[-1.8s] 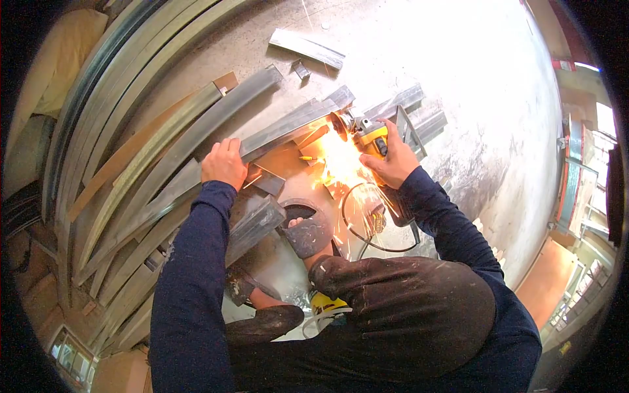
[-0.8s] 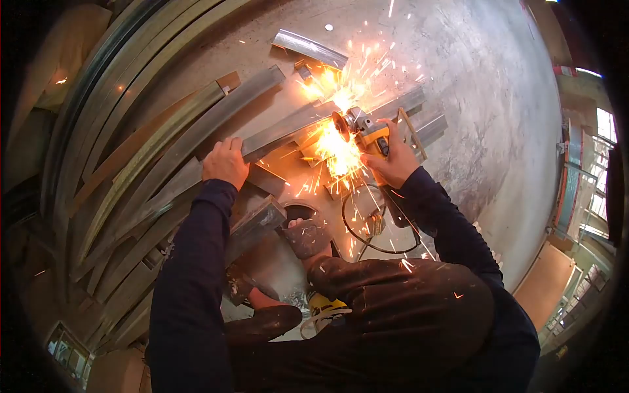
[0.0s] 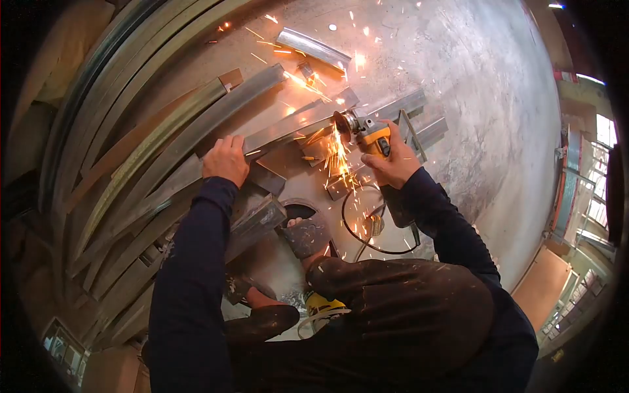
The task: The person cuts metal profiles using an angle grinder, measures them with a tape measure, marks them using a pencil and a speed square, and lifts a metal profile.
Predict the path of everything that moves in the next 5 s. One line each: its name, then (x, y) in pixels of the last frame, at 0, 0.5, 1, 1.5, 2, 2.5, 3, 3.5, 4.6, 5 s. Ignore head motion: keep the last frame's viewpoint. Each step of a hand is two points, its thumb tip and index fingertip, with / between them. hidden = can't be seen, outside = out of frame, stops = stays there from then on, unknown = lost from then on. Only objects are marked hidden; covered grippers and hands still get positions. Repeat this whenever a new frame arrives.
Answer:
left hand: (245, 160)/(240, 141) (272, 165)/(244, 143) (260, 170)/(245, 143) (265, 170)/(245, 143) (272, 164)/(244, 143) stops

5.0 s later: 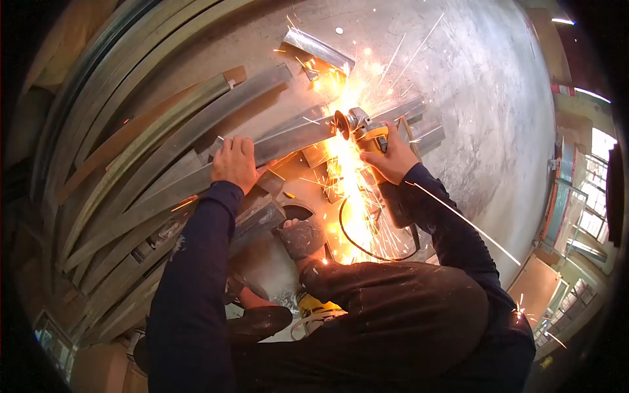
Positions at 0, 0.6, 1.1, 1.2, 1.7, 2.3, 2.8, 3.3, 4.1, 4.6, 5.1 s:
yellow angle grinder: (374, 140) (374, 139) (374, 139) (372, 136) (372, 134) (387, 147) (380, 151) (378, 147) (377, 141) stops
left hand: (272, 163)/(247, 146) (271, 162)/(247, 143) (272, 162)/(248, 145) (271, 163)/(247, 145) (272, 163)/(247, 141) (264, 156)/(248, 141) (256, 163)/(251, 142) (261, 156)/(252, 143) stops

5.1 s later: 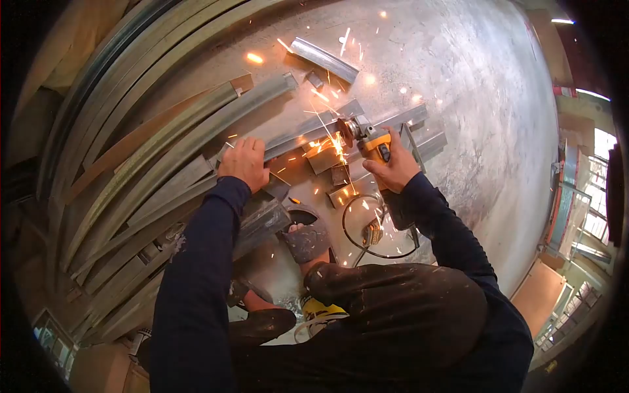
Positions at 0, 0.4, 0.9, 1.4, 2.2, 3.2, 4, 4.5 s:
yellow angle grinder: (377, 148) (388, 151) (389, 151) (390, 154) (397, 151) (347, 124) stops
long grey metal profile: (272, 148) (258, 149) (237, 143) stops
long grey metal profile: (163, 135) (163, 135) (147, 153) (171, 128) (189, 175) (230, 175) stops
left hand: (269, 163)/(259, 150) (272, 159)/(239, 152) (191, 131)/(179, 110) (160, 151)/(163, 122) (204, 184)/(196, 167) (238, 189)/(218, 172) stops
right hand: (367, 162)/(388, 126) (375, 158)/(389, 128) (379, 160)/(393, 131) (380, 162)/(395, 134) (389, 158)/(397, 135) (365, 140)/(332, 105) stops

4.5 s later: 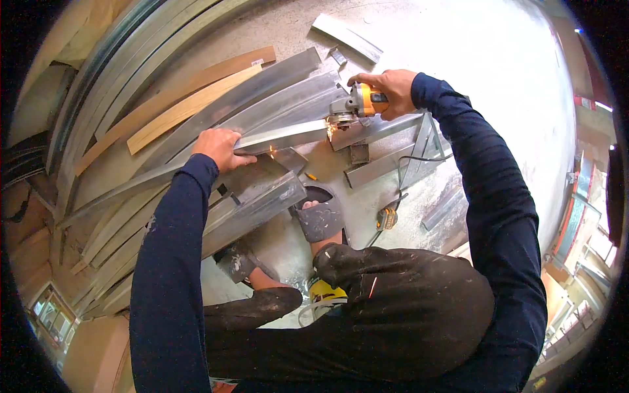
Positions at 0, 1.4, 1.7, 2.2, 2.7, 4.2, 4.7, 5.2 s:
yellow angle grinder: (368, 100) (365, 97) (359, 97) (360, 96) (355, 95) (353, 96) (349, 96) (357, 95)
right hand: (387, 115)/(352, 80) (386, 111)/(349, 78) (381, 105)/(343, 78) (384, 105)/(341, 78) (370, 106)/(338, 79) (378, 107)/(338, 79) (372, 109)/(331, 78) (377, 113)/(338, 80)

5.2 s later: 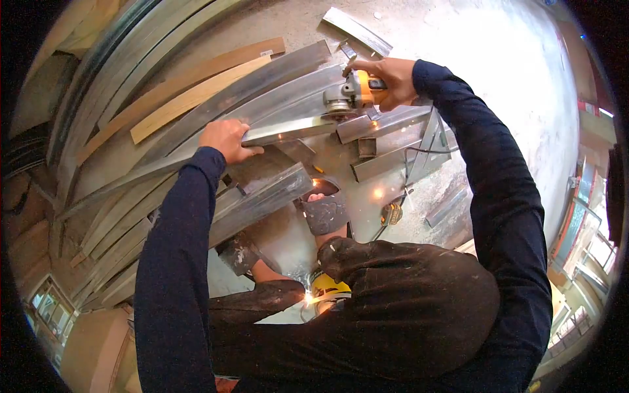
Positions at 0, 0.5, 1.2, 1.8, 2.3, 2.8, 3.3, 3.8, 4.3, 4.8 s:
yellow angle grinder: (367, 88) (387, 81) (372, 85) (363, 90) (362, 89) (362, 90) (345, 86) (347, 85) (343, 85) (350, 86)
left hand: (261, 151)/(240, 137) (234, 150)/(230, 131) (239, 145)/(240, 131) (236, 155)/(240, 131) (237, 154)/(241, 131) (239, 152)/(241, 131) stops
right hand: (387, 106)/(349, 73) (400, 104)/(371, 61) (387, 103)/(356, 66) (385, 106)/(345, 74) (384, 105)/(344, 73) (383, 104)/(343, 73) (369, 98)/(330, 70) (364, 100)/(333, 71) (359, 98)/(328, 75) (371, 98)/(332, 72)

